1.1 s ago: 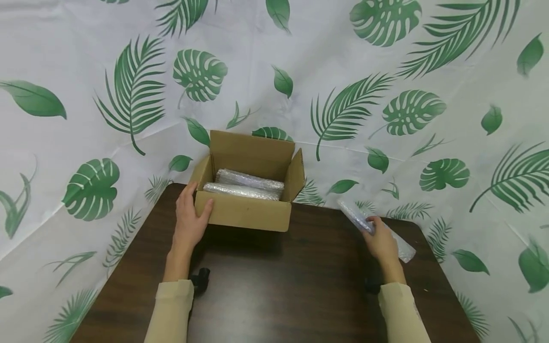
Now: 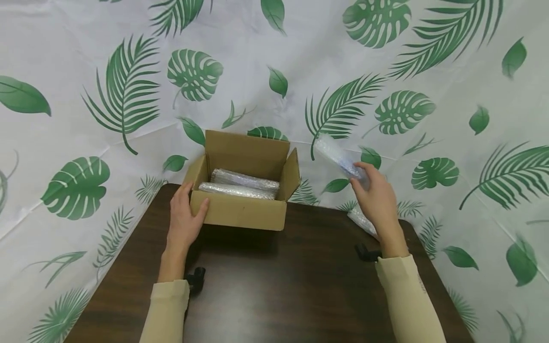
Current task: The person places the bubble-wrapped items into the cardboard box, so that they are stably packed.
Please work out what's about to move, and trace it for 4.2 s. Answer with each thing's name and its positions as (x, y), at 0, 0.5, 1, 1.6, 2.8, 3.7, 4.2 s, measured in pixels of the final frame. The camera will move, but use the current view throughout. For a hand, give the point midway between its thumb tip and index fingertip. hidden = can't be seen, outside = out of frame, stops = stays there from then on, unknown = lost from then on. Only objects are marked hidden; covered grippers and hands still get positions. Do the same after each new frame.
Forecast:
bubble-wrapped blue tube: (341, 161) (296, 143) (244, 152) (236, 177) (241, 181) stops
right hand: (355, 172) (314, 152) (263, 159) (246, 177) (261, 179) (349, 211) (375, 225)

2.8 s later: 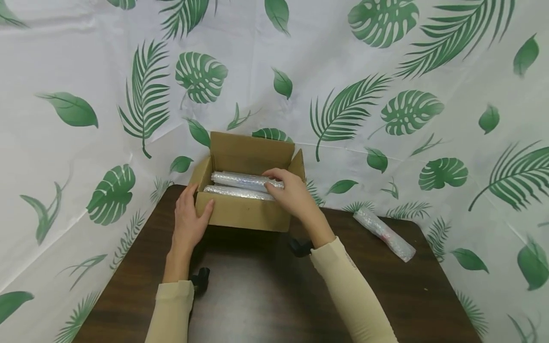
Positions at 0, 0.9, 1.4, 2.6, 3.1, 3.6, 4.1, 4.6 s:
bubble-wrapped white and pink tube: (384, 233) (384, 233) (386, 232) (390, 231) (390, 227) (389, 204) (382, 174) (330, 156)
right hand: (266, 180) (354, 213) (382, 226) (388, 230) (384, 226) (378, 202) (362, 171) (309, 151)

